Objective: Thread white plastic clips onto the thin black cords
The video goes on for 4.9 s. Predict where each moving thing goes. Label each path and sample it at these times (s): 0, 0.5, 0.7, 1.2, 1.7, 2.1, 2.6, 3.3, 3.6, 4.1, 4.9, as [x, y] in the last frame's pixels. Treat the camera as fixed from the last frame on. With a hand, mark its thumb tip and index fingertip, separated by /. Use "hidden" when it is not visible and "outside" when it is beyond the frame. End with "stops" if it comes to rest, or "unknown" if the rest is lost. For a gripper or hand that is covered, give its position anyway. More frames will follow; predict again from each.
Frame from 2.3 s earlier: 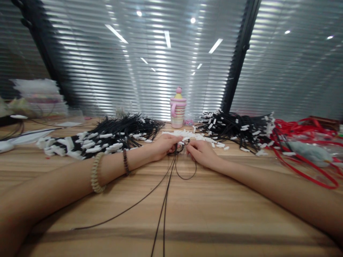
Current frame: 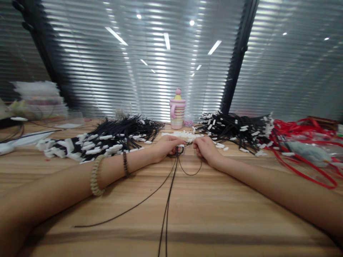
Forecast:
bunch of thin black cords with white clips: [177, 153] [177, 152] [178, 152] [178, 151] [169, 154] [175, 159] stops
left hand: [186, 142]/[186, 146] [185, 143]/[183, 146] [183, 142]/[184, 144] [193, 136]/[186, 140] [184, 140]/[184, 139] [184, 140]/[185, 141] [185, 143]/[188, 139] [187, 144]/[189, 143] stops
right hand: [195, 142]/[195, 148] [197, 139]/[198, 143] [196, 140]/[197, 143] [192, 138]/[193, 143] [190, 141]/[190, 144] [188, 149]/[189, 152] stops

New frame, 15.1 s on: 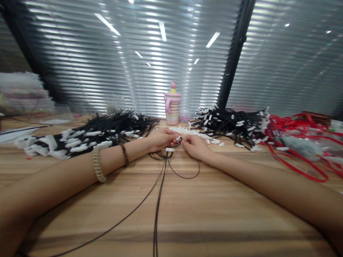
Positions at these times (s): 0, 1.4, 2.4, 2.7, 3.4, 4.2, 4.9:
bunch of thin black cords with white clips: [167, 155] [167, 155] [163, 160] [167, 151] [174, 145] [180, 150] [177, 148]
left hand: [183, 138]/[183, 138] [185, 137]/[184, 139] [160, 169]/[150, 161] [172, 152]/[173, 150] [171, 154]/[169, 153] [187, 145]/[185, 147] [184, 142]/[183, 145]
right hand: [184, 143]/[183, 147] [181, 142]/[183, 148] [178, 145]/[180, 146] [185, 139]/[190, 142] [186, 148]/[184, 148] [186, 147]/[187, 145] [183, 144]/[186, 142]

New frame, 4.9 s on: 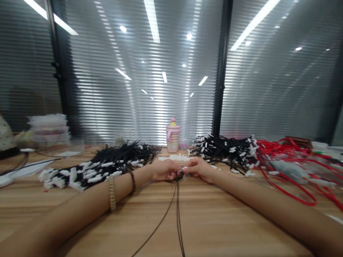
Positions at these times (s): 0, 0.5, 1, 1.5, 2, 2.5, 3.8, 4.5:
left hand: [184, 170]/[183, 173] [184, 170]/[182, 173] [182, 165]/[182, 169] [182, 165]/[178, 169] [181, 165]/[178, 169] [181, 165]/[179, 169] [183, 164]/[182, 166] [184, 165]/[184, 165]
right hand: [184, 172]/[187, 170] [183, 171]/[184, 172] [185, 161]/[192, 165] [173, 177]/[175, 183] [177, 175]/[178, 179] [177, 172]/[177, 181] [190, 154]/[188, 156] [193, 147]/[195, 152]

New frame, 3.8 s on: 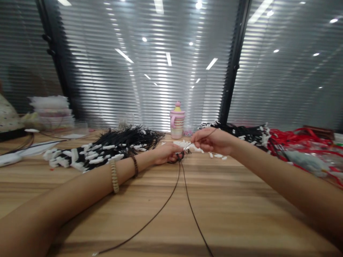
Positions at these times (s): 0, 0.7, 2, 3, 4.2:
right hand: [195, 139]/[193, 141] [199, 132]/[200, 136] [188, 155]/[189, 161] stops

